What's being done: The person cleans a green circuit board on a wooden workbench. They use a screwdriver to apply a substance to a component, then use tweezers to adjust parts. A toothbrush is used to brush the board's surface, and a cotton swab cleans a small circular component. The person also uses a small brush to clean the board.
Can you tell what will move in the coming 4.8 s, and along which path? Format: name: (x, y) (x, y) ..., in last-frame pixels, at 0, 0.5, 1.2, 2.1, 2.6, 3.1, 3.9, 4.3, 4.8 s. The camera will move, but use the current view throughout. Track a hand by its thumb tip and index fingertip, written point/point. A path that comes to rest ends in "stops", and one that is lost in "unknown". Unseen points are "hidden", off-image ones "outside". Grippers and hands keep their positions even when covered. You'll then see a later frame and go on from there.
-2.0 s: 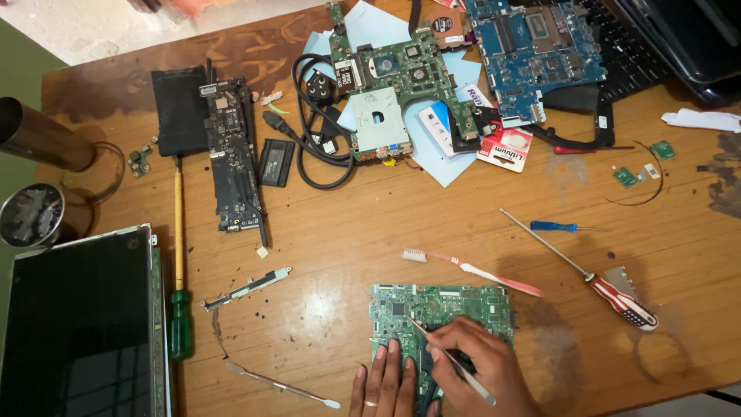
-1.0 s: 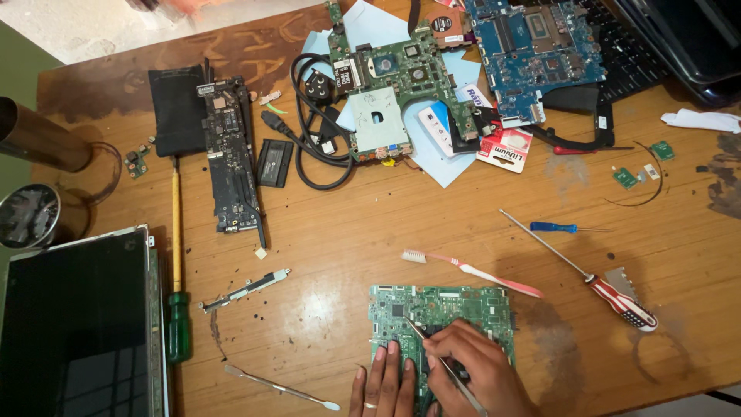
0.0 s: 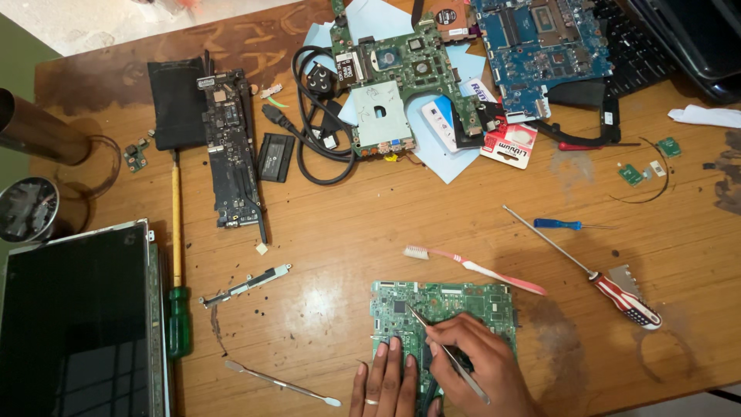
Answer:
green circuit board: (442, 343) (442, 345) (443, 343) (442, 343) (406, 357) (400, 369) stops
metal tweezers: (449, 354) (449, 368) (449, 358) (466, 351) (516, 363) (493, 355) (490, 360) (482, 362) (481, 367)
left hand: (433, 391)/(406, 358) (431, 391)/(405, 359) (432, 392)/(405, 358) (432, 393)/(404, 358) (389, 385)/(381, 350) (394, 389)/(393, 367) (388, 385)/(393, 369) (431, 393)/(409, 350) (436, 391)/(416, 349)
right hand: (435, 351)/(435, 339) (433, 362)/(435, 352) (432, 351)/(434, 342) (450, 344)/(451, 336) (491, 357)/(490, 343) (470, 349)/(469, 339) (472, 352)/(466, 339) (468, 356)/(458, 335) (466, 359)/(453, 338)

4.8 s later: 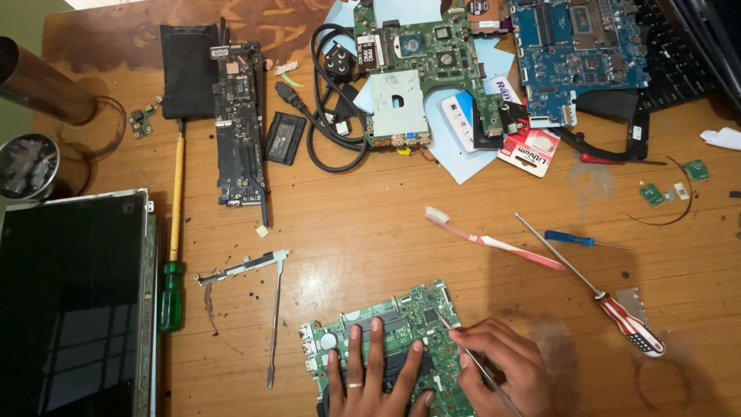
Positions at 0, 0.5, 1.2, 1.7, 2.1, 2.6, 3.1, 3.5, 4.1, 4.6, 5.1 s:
metal tweezers: (482, 368) (486, 363) (489, 367) (491, 368) (494, 366) (490, 362) (488, 363) (487, 363) (475, 366) (473, 368) (497, 357)
right hand: (467, 358)/(456, 336) (470, 351)/(458, 331) (471, 353)/(461, 338) (471, 353)/(462, 336) (472, 350)/(464, 336) (473, 351)/(462, 331) (469, 353)/(459, 334) (470, 352)/(460, 331) (465, 363)/(455, 336) (466, 368)/(453, 343) (471, 341)/(472, 322)

